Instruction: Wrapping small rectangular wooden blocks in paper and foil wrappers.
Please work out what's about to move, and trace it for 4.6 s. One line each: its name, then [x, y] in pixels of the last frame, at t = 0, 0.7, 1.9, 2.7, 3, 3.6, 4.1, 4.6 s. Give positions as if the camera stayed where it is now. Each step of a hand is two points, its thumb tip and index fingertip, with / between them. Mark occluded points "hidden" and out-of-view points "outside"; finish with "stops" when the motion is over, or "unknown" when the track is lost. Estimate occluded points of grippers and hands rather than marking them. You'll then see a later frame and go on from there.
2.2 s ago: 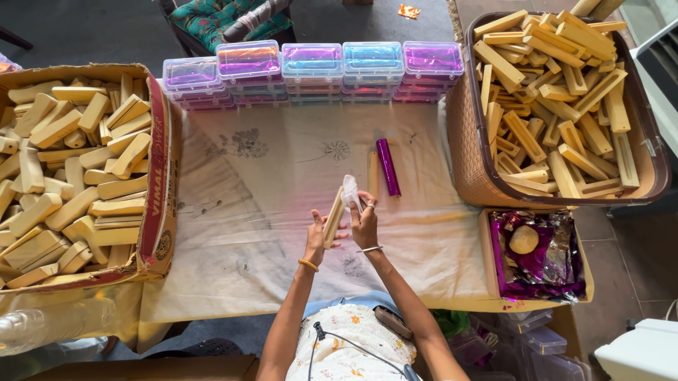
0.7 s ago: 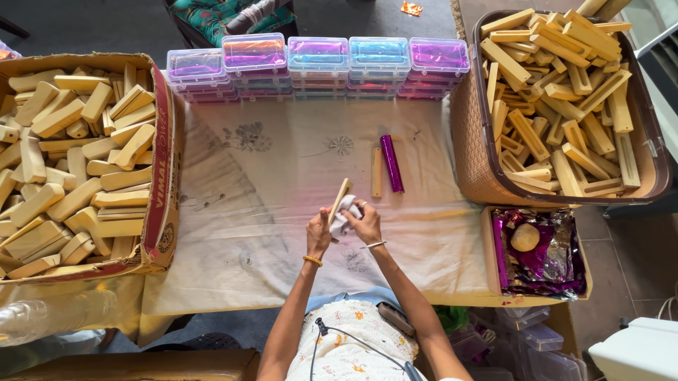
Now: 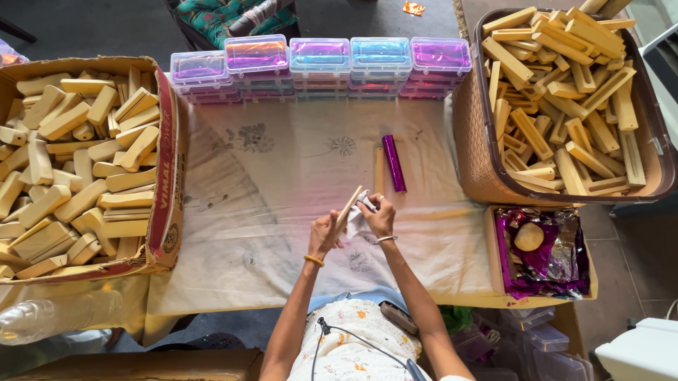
grooved wooden block: [347, 208] [324, 206] [337, 219] [342, 209] [323, 201] [348, 215] [347, 232] [363, 221]
small white cloth: [359, 213] [354, 205] [350, 205] [345, 211] [353, 213] [355, 209] [364, 215] [395, 206]
left hand: [335, 211]/[346, 217] [305, 211]/[325, 205] [343, 226]/[339, 222] [336, 212]/[341, 220] [321, 207]/[328, 217] [340, 221]/[341, 230] [346, 232]/[338, 234] [352, 227]/[347, 240]
right hand: [357, 206]/[364, 203] [347, 210]/[353, 204] [341, 207]/[345, 198] [364, 198]/[342, 197] [371, 198]/[351, 193] [345, 215]/[344, 209] [369, 201]/[360, 215] [397, 197]/[388, 196]

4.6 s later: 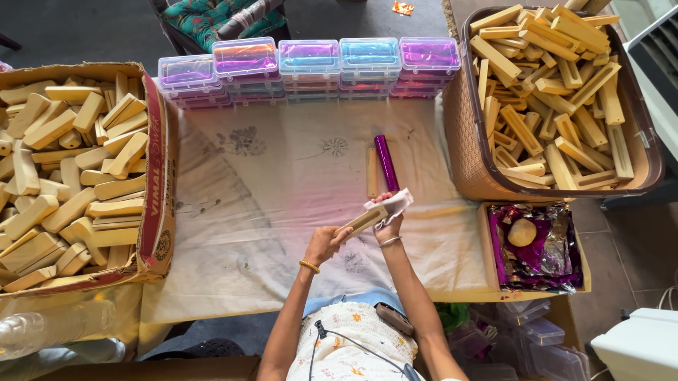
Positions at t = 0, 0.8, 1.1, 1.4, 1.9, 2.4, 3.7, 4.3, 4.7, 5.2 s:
grooved wooden block: [362, 221] [364, 218] [375, 218] [368, 213] [367, 194] [343, 222] [329, 232] [294, 196] stops
grooved wooden block: [371, 173] [371, 173] [371, 173] [371, 173] [371, 173] [371, 173] [371, 173] [370, 183] [345, 213] [346, 216]
small white cloth: [394, 205] [375, 207] [393, 203] [374, 206] [365, 204] [347, 225] [354, 228] [380, 199] [358, 225] [351, 211]
left hand: [351, 228]/[346, 241] [356, 229]/[354, 244] [366, 238]/[360, 238] [344, 223]/[350, 248] [348, 223]/[344, 227] [340, 216]/[340, 211] [326, 237]/[317, 225] [307, 231]/[303, 221] [339, 227]/[337, 224] [338, 231]/[339, 224]
right hand: [396, 197]/[387, 196] [372, 196]/[368, 204] [389, 193]/[382, 201] [380, 193]/[367, 201] [354, 204]/[352, 207] [339, 229]/[345, 222] [359, 215]/[358, 222] [370, 210]/[380, 194] [349, 227]/[356, 218] [359, 218]/[358, 205]

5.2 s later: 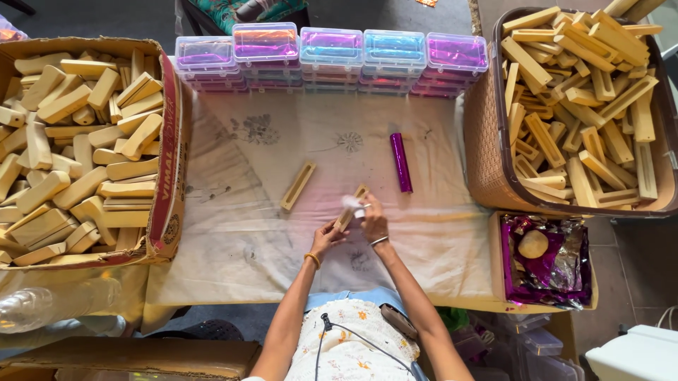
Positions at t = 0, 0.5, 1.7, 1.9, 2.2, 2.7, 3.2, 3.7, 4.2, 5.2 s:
small white cloth: [354, 205] [367, 205] [373, 209] [349, 221] [369, 205] [344, 218] [367, 203] [372, 204] [346, 217] [361, 199]
left hand: [339, 224]/[341, 217] [327, 220]/[337, 219] [329, 220]/[338, 224] [330, 221]/[338, 222] [329, 220]/[337, 222] [329, 220]/[338, 221] [328, 216]/[337, 217] [327, 218]/[335, 214] [325, 217]/[333, 220] [310, 218]/[334, 218]
right hand: [361, 212]/[362, 200] [371, 208]/[369, 206] [380, 215]/[372, 206] [356, 222]/[352, 221] [374, 217]/[363, 206] [353, 227]/[344, 218] [368, 205]/[377, 195] [373, 207]/[379, 196] [350, 222]/[345, 201] [347, 211]/[361, 187]

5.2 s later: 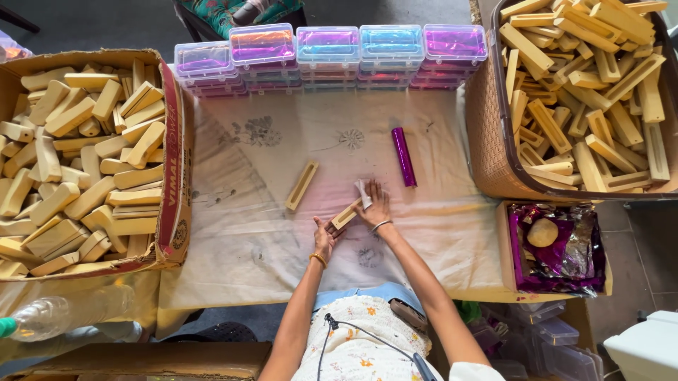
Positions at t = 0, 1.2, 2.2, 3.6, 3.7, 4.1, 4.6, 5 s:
grooved wooden block: [347, 215] [335, 203] [339, 202] [338, 210] [342, 212] [349, 209] [341, 211] [337, 207]
small white cloth: [363, 194] [339, 198] [345, 203] [336, 206] [354, 206] [327, 202] [351, 206] [337, 198]
left hand: [314, 216]/[338, 214] [338, 201]/[333, 193] [329, 203]/[334, 195] [325, 202]/[336, 199] [327, 204]/[337, 203] [325, 202]/[339, 206] [323, 203]/[333, 209] [326, 202]/[325, 199]
right hand: [350, 207]/[363, 182] [345, 200]/[344, 187] [351, 210]/[353, 200] [348, 214]/[343, 194] [360, 214]/[356, 196] [333, 218]/[328, 199] [352, 215]/[355, 196] [338, 213]/[336, 192]

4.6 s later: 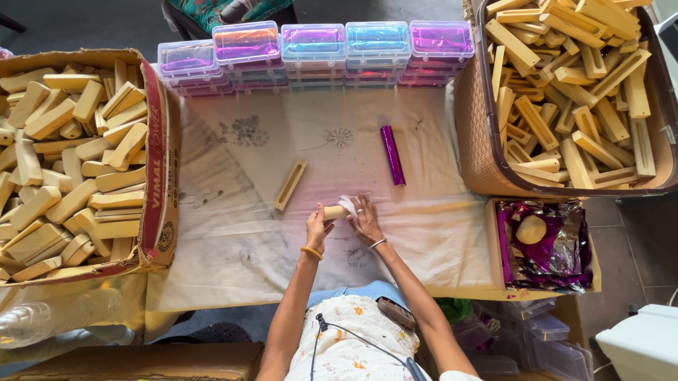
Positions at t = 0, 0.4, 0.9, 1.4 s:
small white cloth: [347, 205] [333, 197] [333, 198] [356, 203]
left hand: [319, 203]/[329, 209] [322, 202]/[321, 198] [327, 206]/[329, 187] [329, 203]/[330, 189]
right hand: [348, 215]/[351, 195] [334, 213]/[332, 191] [339, 204]/[338, 185] [354, 211]/[353, 199]

